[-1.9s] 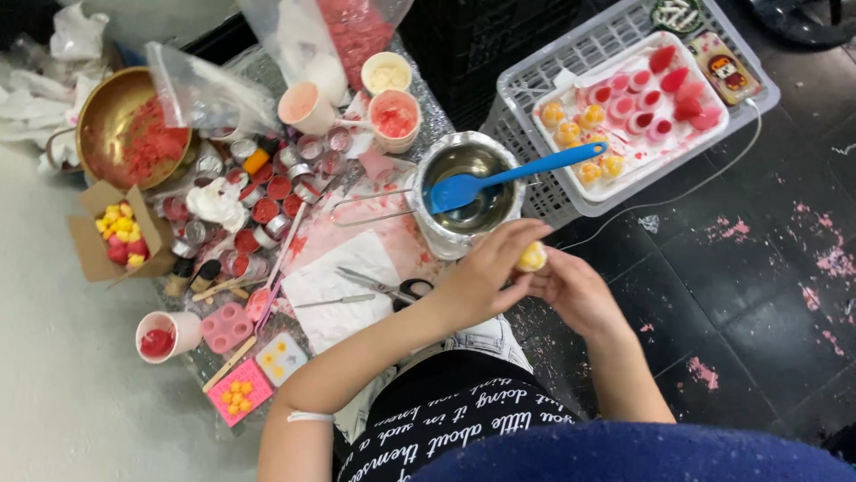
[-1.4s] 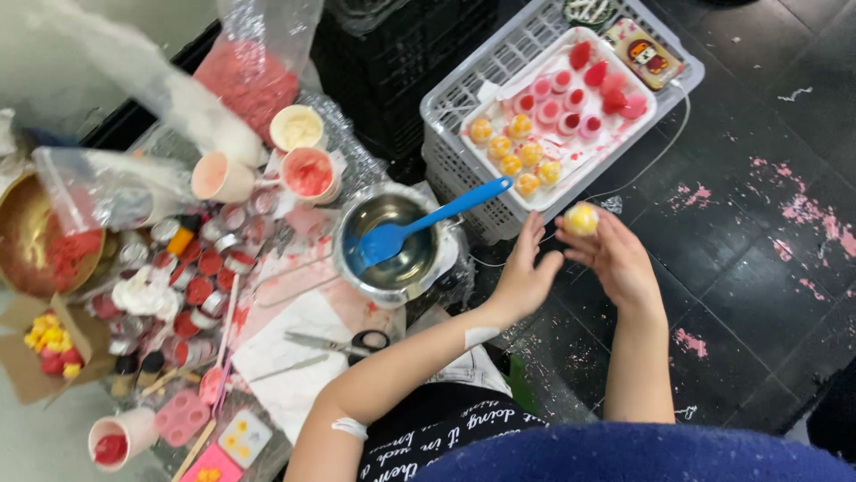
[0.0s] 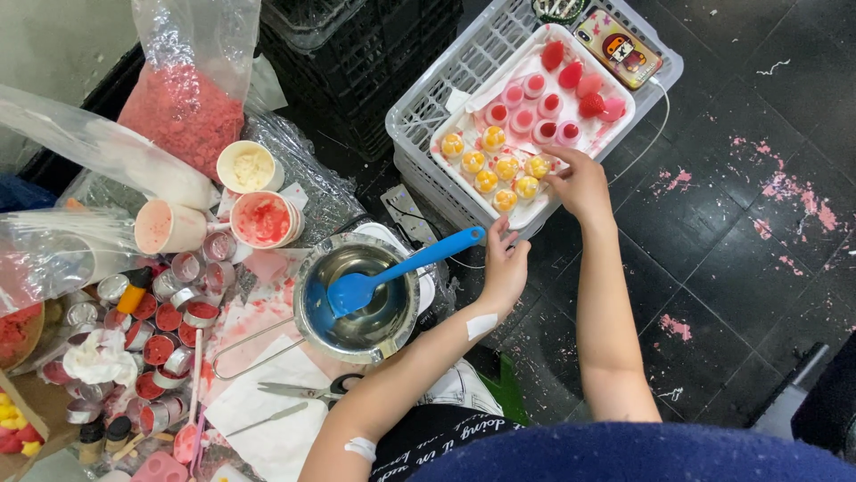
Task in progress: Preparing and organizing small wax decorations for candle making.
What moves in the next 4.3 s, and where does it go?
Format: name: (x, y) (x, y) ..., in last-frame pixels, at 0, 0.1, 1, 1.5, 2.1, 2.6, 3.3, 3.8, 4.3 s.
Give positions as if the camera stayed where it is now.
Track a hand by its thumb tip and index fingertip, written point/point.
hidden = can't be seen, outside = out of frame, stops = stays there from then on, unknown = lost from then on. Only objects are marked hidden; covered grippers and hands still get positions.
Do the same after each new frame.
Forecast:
round yellow and white candle: (536, 167) (535, 166) (541, 162) (545, 172) (547, 172) (545, 170) (563, 163) stops
blue silicone spatula: (403, 268) (403, 268) (403, 268) (403, 268) (403, 268) (403, 268) (403, 268) (440, 246) (477, 250)
left hand: (524, 243)/(504, 216) (524, 242)/(504, 215) (524, 241)/(507, 216) (524, 243)/(506, 217) (523, 242)/(504, 216) (522, 243)/(503, 218) (539, 271)/(518, 240) (407, 400)/(417, 363) (326, 418)/(306, 395)
right hand: (545, 179)/(545, 146) (542, 181)/(540, 148) (553, 180)/(558, 138) (539, 185)/(553, 162) (551, 177)/(552, 158) (544, 186)/(548, 157) (580, 166)/(588, 162) (487, 215)/(473, 166) (537, 195)/(523, 201)

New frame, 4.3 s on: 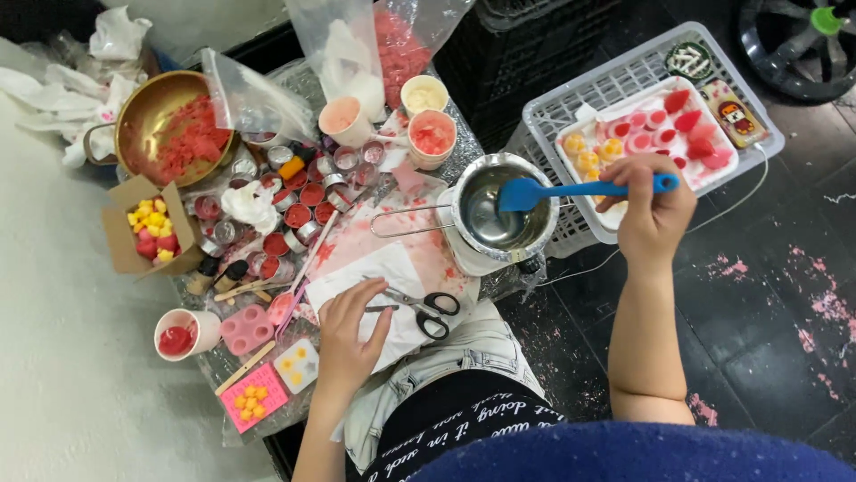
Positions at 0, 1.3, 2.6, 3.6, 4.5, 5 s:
blue silicone spatula: (586, 189) (555, 173) (524, 191) stops
black-handled scissors: (413, 303) (413, 303) (370, 286) (377, 333) stops
thin metal craft tool: (376, 308) (364, 305) (291, 338) hidden hidden hidden
translucent white silicone mold: (298, 366) (298, 366) (298, 366) (312, 337) (330, 305) (327, 305)
left hand: (390, 312)/(382, 285) (356, 320)/(350, 305) (309, 357)/(296, 355) (312, 368)/(267, 345) (335, 319)/(301, 298) (327, 317)/(302, 300)
right hand: (641, 166)/(622, 175) (594, 149)/(648, 124) (374, 298)/(364, 275) (338, 318)/(328, 317) (346, 282)/(333, 289) (343, 286)/(334, 281)

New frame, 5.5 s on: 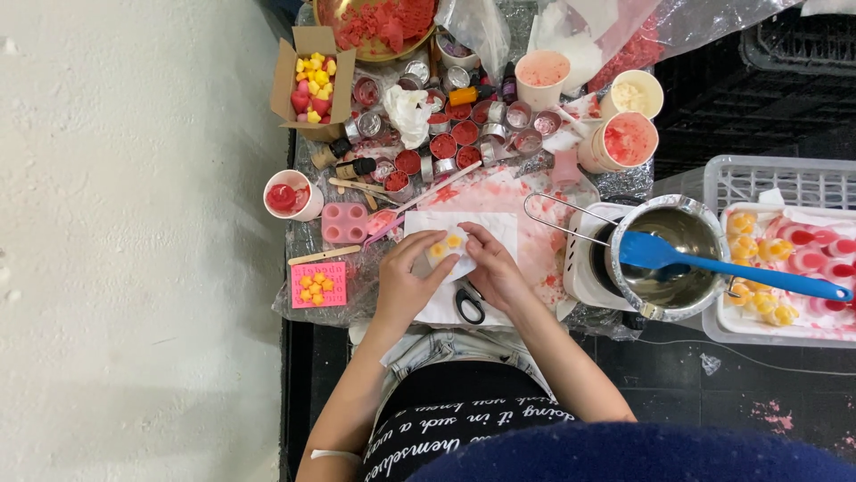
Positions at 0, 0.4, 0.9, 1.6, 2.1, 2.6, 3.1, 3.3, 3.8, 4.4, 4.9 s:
small yellow wax star: hidden hidden hidden hidden hidden (439, 245) (456, 251) (468, 253) (479, 256) (478, 263) (466, 266)
left hand: (455, 259)/(443, 234) (448, 248)/(436, 245) (451, 263)/(439, 243) (448, 255)/(441, 239) (439, 253)/(435, 247) (431, 252)/(430, 246) (445, 256)/(450, 251) (457, 259)/(464, 254) (458, 264)/(463, 260) (455, 258)/(462, 259) (452, 265)/(457, 261)
right hand: (473, 242)/(462, 226) (463, 251)/(457, 231) (465, 253)/(462, 228) (464, 253)/(461, 232) (459, 257)/(459, 233) (457, 256)/(457, 232) (461, 271)/(466, 250) (468, 270)/(476, 249) (483, 268)/(486, 254) (480, 275)/(478, 259) (466, 276)/(466, 258)

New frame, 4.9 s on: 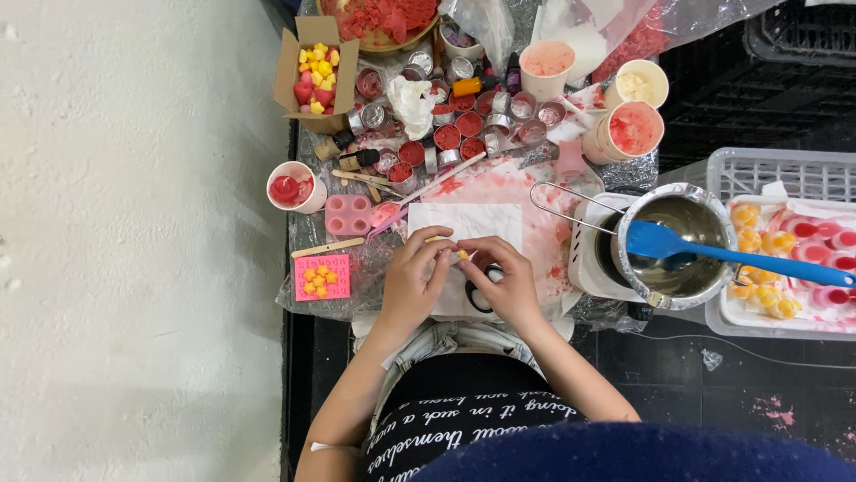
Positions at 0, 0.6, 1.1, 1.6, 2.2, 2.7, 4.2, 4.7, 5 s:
translucent white silicone mold: (440, 250) (436, 251) (438, 260) hidden hidden hidden (426, 238) (435, 245) (433, 244)
small yellow wax star: (463, 254) (468, 250) (453, 255) (452, 253) (451, 257) (453, 255) (451, 256) (305, 215) (298, 198)
left hand: (449, 253)/(454, 249) (438, 258)/(440, 249) (451, 267)/(453, 249) (449, 262)/(445, 252) (448, 266)/(450, 249) (451, 266)/(451, 249) (444, 264)/(441, 256) (306, 222)/(300, 217) (300, 206)/(293, 198)

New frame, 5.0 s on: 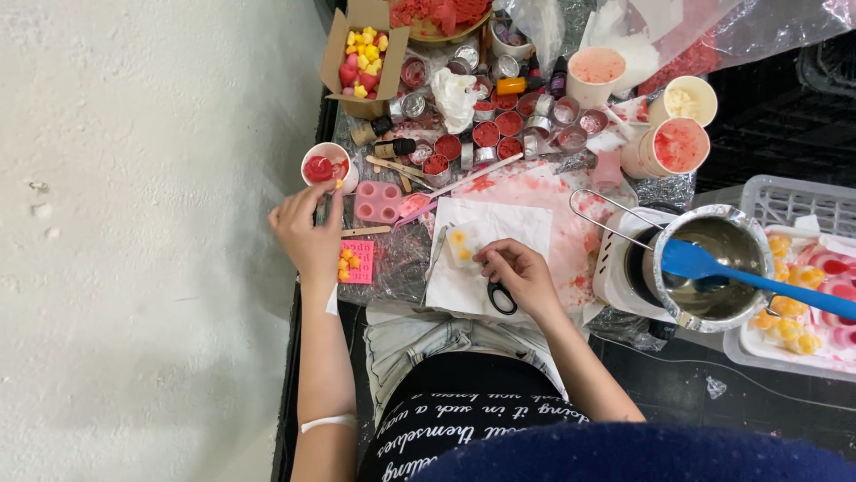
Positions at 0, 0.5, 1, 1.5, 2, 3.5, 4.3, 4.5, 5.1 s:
translucent white silicone mold: (463, 245) (465, 242) (469, 247) (482, 247) (484, 244) (467, 262) hidden hidden hidden
small yellow wax star: hidden hidden hidden hidden hidden (500, 246) (474, 268) (470, 263) (464, 265)
left hand: (339, 192)/(333, 183) (395, 239)/(376, 216) (472, 269)/(453, 222) (475, 277)/(449, 225) (470, 267)/(453, 230) (450, 275)/(446, 253) (468, 278)/(468, 260) (466, 275)/(460, 258) (466, 275)/(453, 263)
right hand: (491, 255)/(483, 254) (503, 253)/(502, 238) (489, 249)/(500, 220) (499, 238)/(486, 226) (500, 239)/(492, 228) (510, 245)/(499, 250) (482, 264)/(476, 270) (488, 254)/(472, 259) (479, 266)/(471, 258)

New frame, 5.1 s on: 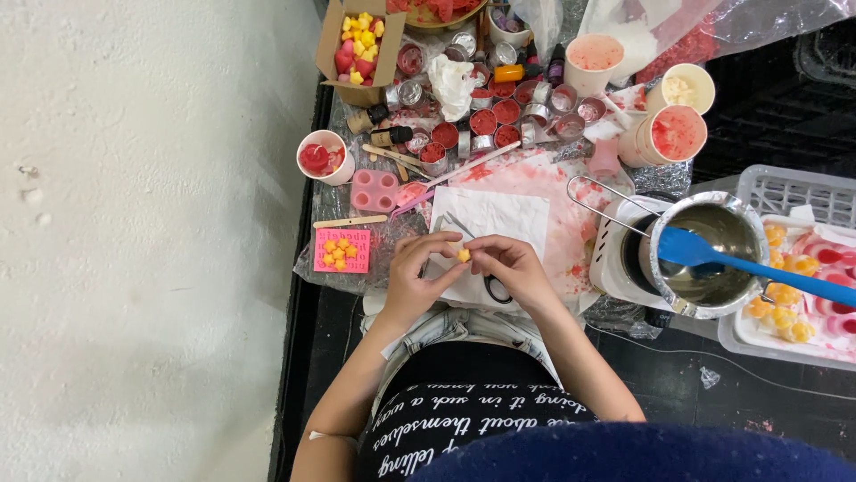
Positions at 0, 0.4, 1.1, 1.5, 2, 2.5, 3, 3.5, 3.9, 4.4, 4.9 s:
small yellow wax star: (463, 254) (461, 256) (458, 251) (466, 256) (463, 249) (459, 250) (425, 251) (358, 234) (358, 237) (381, 247) (417, 265)
left hand: (465, 265)/(452, 253) (462, 268)/(456, 251) (460, 262)/(451, 243) (464, 266)/(463, 247) (460, 261)/(453, 234) (454, 261)/(451, 246) (431, 261)/(423, 242) (364, 242)/(356, 228) (373, 243)/(352, 224) (390, 253)/(379, 241) (425, 282)/(415, 255)
right hand: (478, 256)/(469, 248) (473, 256)/(469, 239) (473, 252)/(463, 246) (477, 251)/(466, 253) (474, 258)/(466, 242) (472, 255)/(465, 250) (461, 259)/(457, 250) (456, 273)/(458, 221) (459, 270)/(461, 225) (448, 271)/(452, 227) (430, 265)/(426, 258)

